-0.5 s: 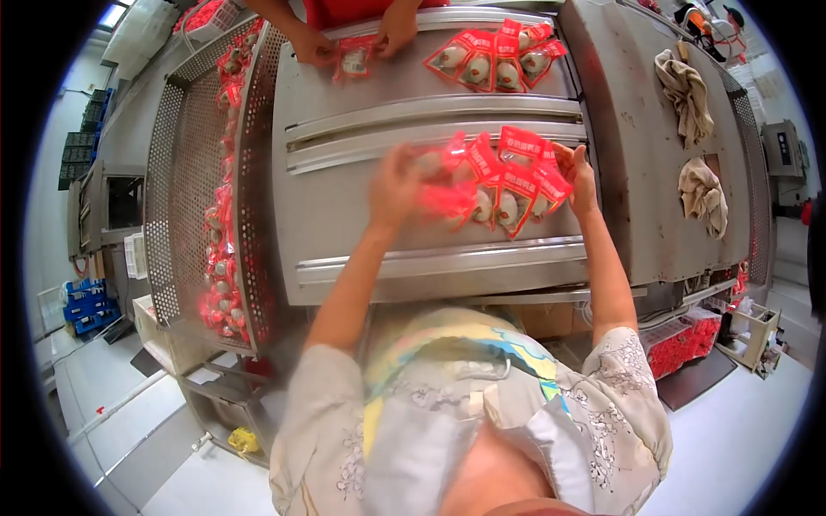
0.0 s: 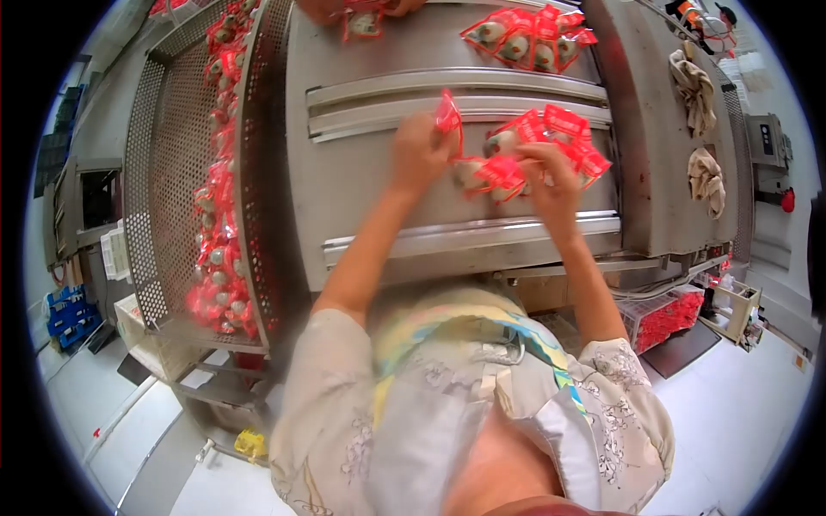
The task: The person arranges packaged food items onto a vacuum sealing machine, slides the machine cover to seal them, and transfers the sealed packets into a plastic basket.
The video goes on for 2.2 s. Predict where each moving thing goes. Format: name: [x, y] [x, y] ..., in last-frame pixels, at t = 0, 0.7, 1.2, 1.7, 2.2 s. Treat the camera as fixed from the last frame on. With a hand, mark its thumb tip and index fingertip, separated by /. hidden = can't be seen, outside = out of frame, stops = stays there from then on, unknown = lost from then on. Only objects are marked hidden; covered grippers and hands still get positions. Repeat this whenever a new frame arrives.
red vacuum-packed egg packet: [445, 124] [380, 161] [375, 153] [371, 163] [371, 163]
red vacuum-packed egg packet: [488, 177] [459, 157] stops
left hand: [451, 135]/[444, 124] [371, 159]/[369, 151] [348, 157]/[350, 161] [356, 161]/[362, 159] [353, 152]/[355, 147]
right hand: [529, 160]/[529, 145] [387, 150]/[386, 155] [398, 131]/[398, 138] [383, 163]/[388, 150] [390, 146]/[385, 146]

